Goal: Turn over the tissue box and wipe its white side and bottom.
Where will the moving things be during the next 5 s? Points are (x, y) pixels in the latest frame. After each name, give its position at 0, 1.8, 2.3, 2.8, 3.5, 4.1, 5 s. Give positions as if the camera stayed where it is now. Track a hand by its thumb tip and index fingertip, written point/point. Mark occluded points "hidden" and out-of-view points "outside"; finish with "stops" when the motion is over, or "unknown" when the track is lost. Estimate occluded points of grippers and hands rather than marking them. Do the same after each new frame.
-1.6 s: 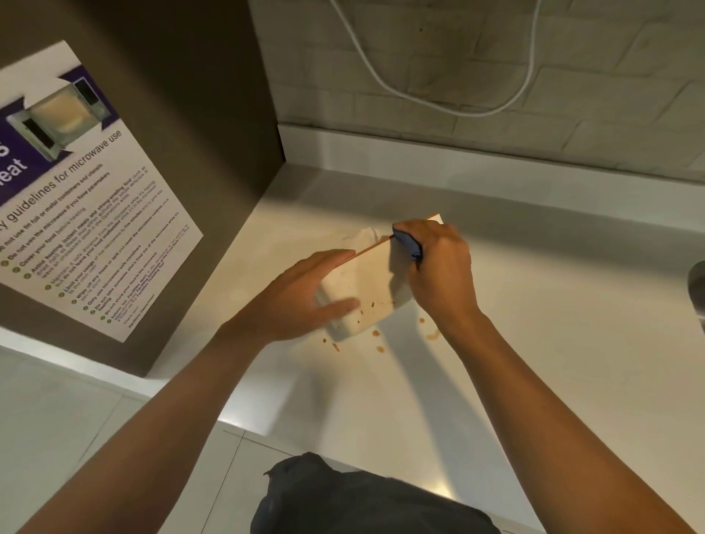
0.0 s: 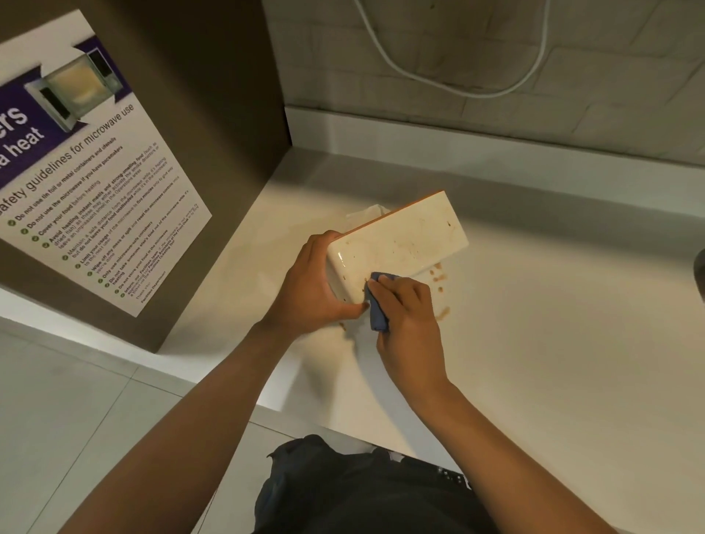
blue cleaning cloth: (379, 302) (357, 272) (348, 281) (356, 287) (352, 280) (373, 259) (379, 290)
left hand: (374, 305)/(342, 237) (371, 304)/(340, 239) (375, 285)/(348, 242) (377, 285)/(343, 238) (372, 295)/(341, 234) (372, 303)/(341, 236) (375, 311)/(341, 236)
right hand: (380, 316)/(376, 284) (368, 285)/(349, 257) (359, 289)/(340, 276) (366, 296)/(349, 275) (364, 278)/(351, 285) (379, 266)/(366, 265) (392, 298)/(377, 293)

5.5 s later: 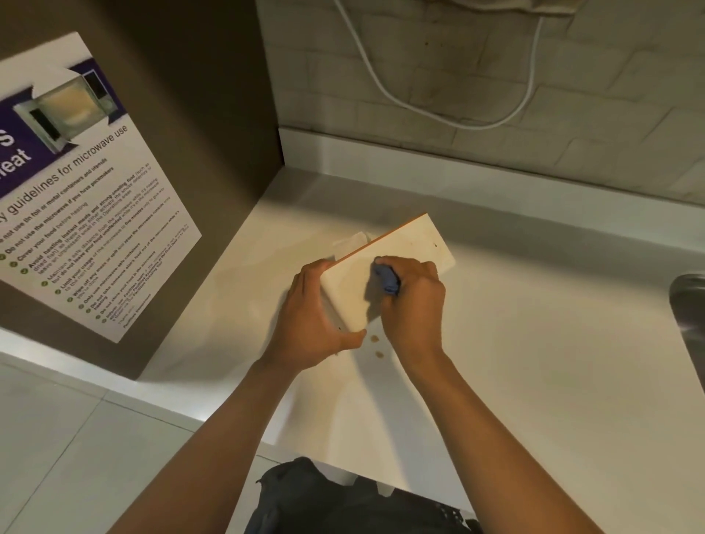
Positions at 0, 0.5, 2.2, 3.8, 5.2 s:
white tissue box with wooden lid: (383, 264) (384, 271) (401, 265) (394, 266) (401, 269)
blue cleaning cloth: (388, 279) (391, 271) (387, 298) (400, 268) (433, 257)
left hand: (369, 337)/(335, 263) (367, 339)/(337, 265) (379, 306)/(349, 252) (382, 324)/(351, 253) (382, 327)/(353, 252)
right hand: (395, 288)/(379, 280) (395, 284)/(385, 249) (376, 321)/(367, 276) (403, 280)/(388, 252) (441, 265)/(429, 257)

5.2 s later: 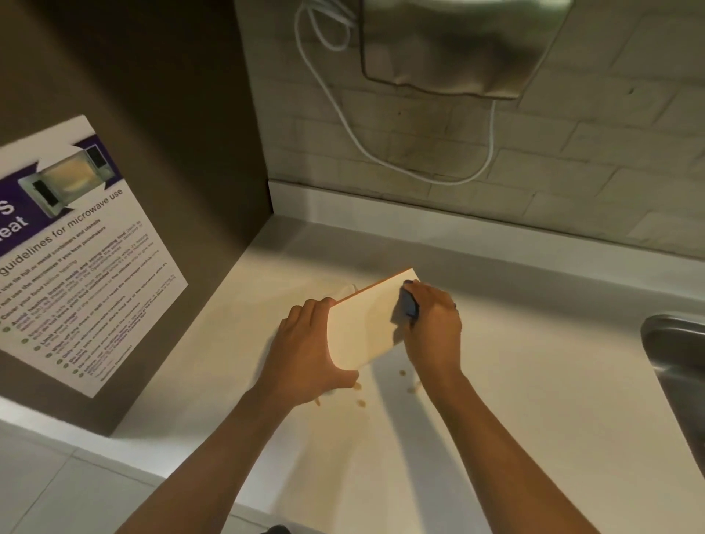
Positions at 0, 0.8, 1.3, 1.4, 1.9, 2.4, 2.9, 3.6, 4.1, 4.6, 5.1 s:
white tissue box with wooden lid: (379, 317) (379, 314) (378, 315) (375, 320) (375, 314) (373, 318) (376, 320) (383, 309) (381, 311) (360, 326) (367, 314)
blue cleaning cloth: (410, 305) (389, 323) (383, 326) (399, 306) (383, 320) (393, 311) (399, 310) (345, 346) (367, 317) (382, 330) (347, 324)
left hand: (362, 376)/(334, 301) (365, 376)/(336, 302) (366, 377)/(338, 303) (364, 379)/(338, 303) (366, 374)/(337, 299) (363, 376)/(336, 300) (362, 375)/(338, 301) (360, 365)/(336, 299) (359, 375)/(337, 302) (340, 394)/(311, 312) (337, 383)/(314, 313)
right hand: (418, 312)/(406, 305) (385, 333)/(379, 313) (376, 337)/(373, 314) (404, 309)/(391, 299) (383, 327)/(374, 306) (403, 307)/(393, 318) (402, 321)/(393, 311) (348, 348)/(336, 334) (367, 326)/(357, 314) (382, 336)/(375, 310) (355, 328)/(343, 319)

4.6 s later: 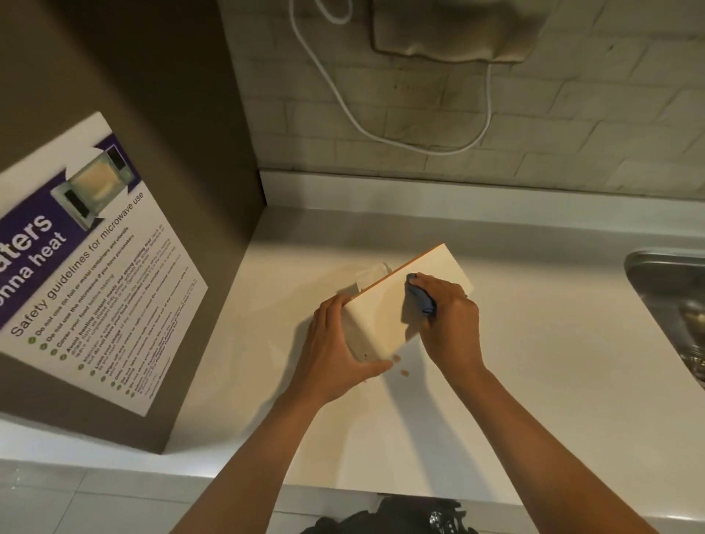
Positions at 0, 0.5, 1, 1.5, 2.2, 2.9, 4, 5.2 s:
white tissue box with wooden lid: (403, 299) (404, 288) (408, 292) (416, 294) (458, 281) (458, 278) (459, 262) (454, 251)
blue cleaning cloth: (423, 299) (390, 300) (405, 308) (464, 301) (488, 306) (520, 295) (498, 278) (482, 274)
left hand: (397, 366)/(350, 294) (387, 357)/(350, 295) (396, 363)/(355, 297) (416, 342)/(406, 259) (456, 326)/(461, 239) (435, 321)/(430, 231) (460, 307)/(429, 234) (454, 298)/(421, 229)
right hand: (423, 306)/(413, 282) (398, 302)/(386, 295) (412, 316)/(398, 297) (464, 313)/(458, 274) (456, 332)/(484, 239) (487, 324)/(501, 245) (512, 312)/(505, 270) (489, 302)/(464, 274)

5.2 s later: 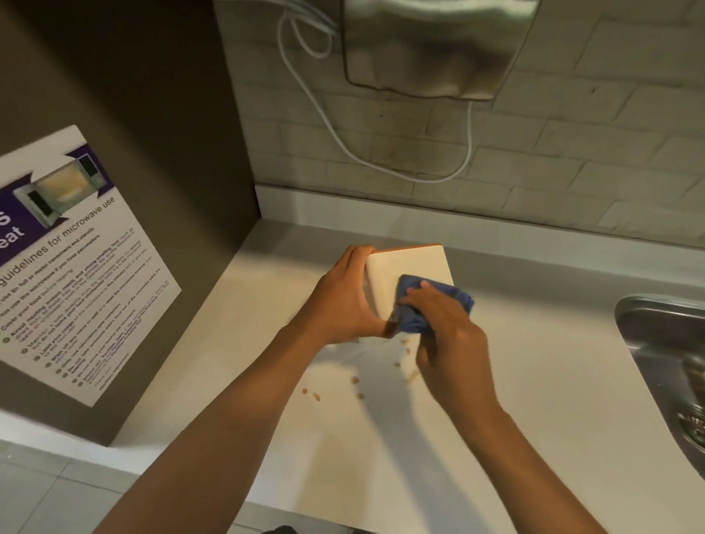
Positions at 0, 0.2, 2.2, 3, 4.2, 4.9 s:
white tissue box with wooden lid: (408, 277) (397, 280) (395, 270) (409, 275) (404, 284) (405, 289)
blue cleaning cloth: (427, 303) (419, 273) (393, 286) (414, 298) (425, 259) (454, 257)
left hand: (403, 324)/(378, 252) (403, 320)/(378, 251) (394, 308)/(358, 256) (406, 293)/(365, 253) (419, 326)/(380, 262) (412, 337)/(378, 269)
right hand: (433, 331)/(408, 301) (414, 301)/(398, 268) (382, 303)/(372, 294) (401, 321)/(391, 290) (421, 278)/(403, 254) (454, 273)/(447, 244)

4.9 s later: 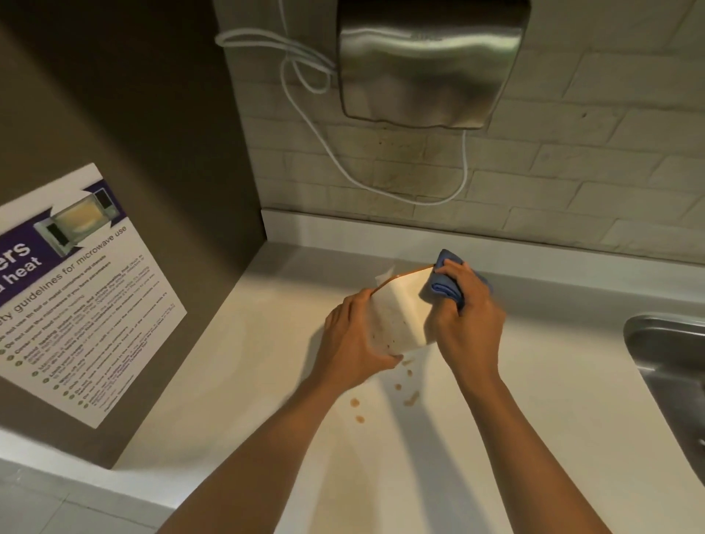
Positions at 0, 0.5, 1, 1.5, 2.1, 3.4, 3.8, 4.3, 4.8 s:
white tissue box with wooden lid: (401, 310) (373, 328) (366, 335) (368, 342) (361, 350) (359, 331) (358, 329) (359, 333) (356, 322)
blue cleaning cloth: (447, 280) (453, 307) (409, 296) (408, 301) (441, 314) (378, 359) (373, 346) (369, 347) (363, 323)
left hand: (409, 360)/(374, 291) (381, 365)/(381, 295) (378, 367)/(363, 297) (380, 382)/(370, 314) (325, 393)/(316, 322) (323, 377)/(320, 307) (327, 374)/(320, 305) (323, 379)/(319, 308) (326, 371)/(318, 304)
right hand: (447, 295)/(440, 267) (453, 321)/(448, 288) (413, 303)/(399, 289) (417, 309)/(401, 304) (442, 323)/(434, 310) (370, 388)/(361, 347) (365, 375)/(357, 334) (367, 369)/(355, 334) (345, 334)/(343, 310)

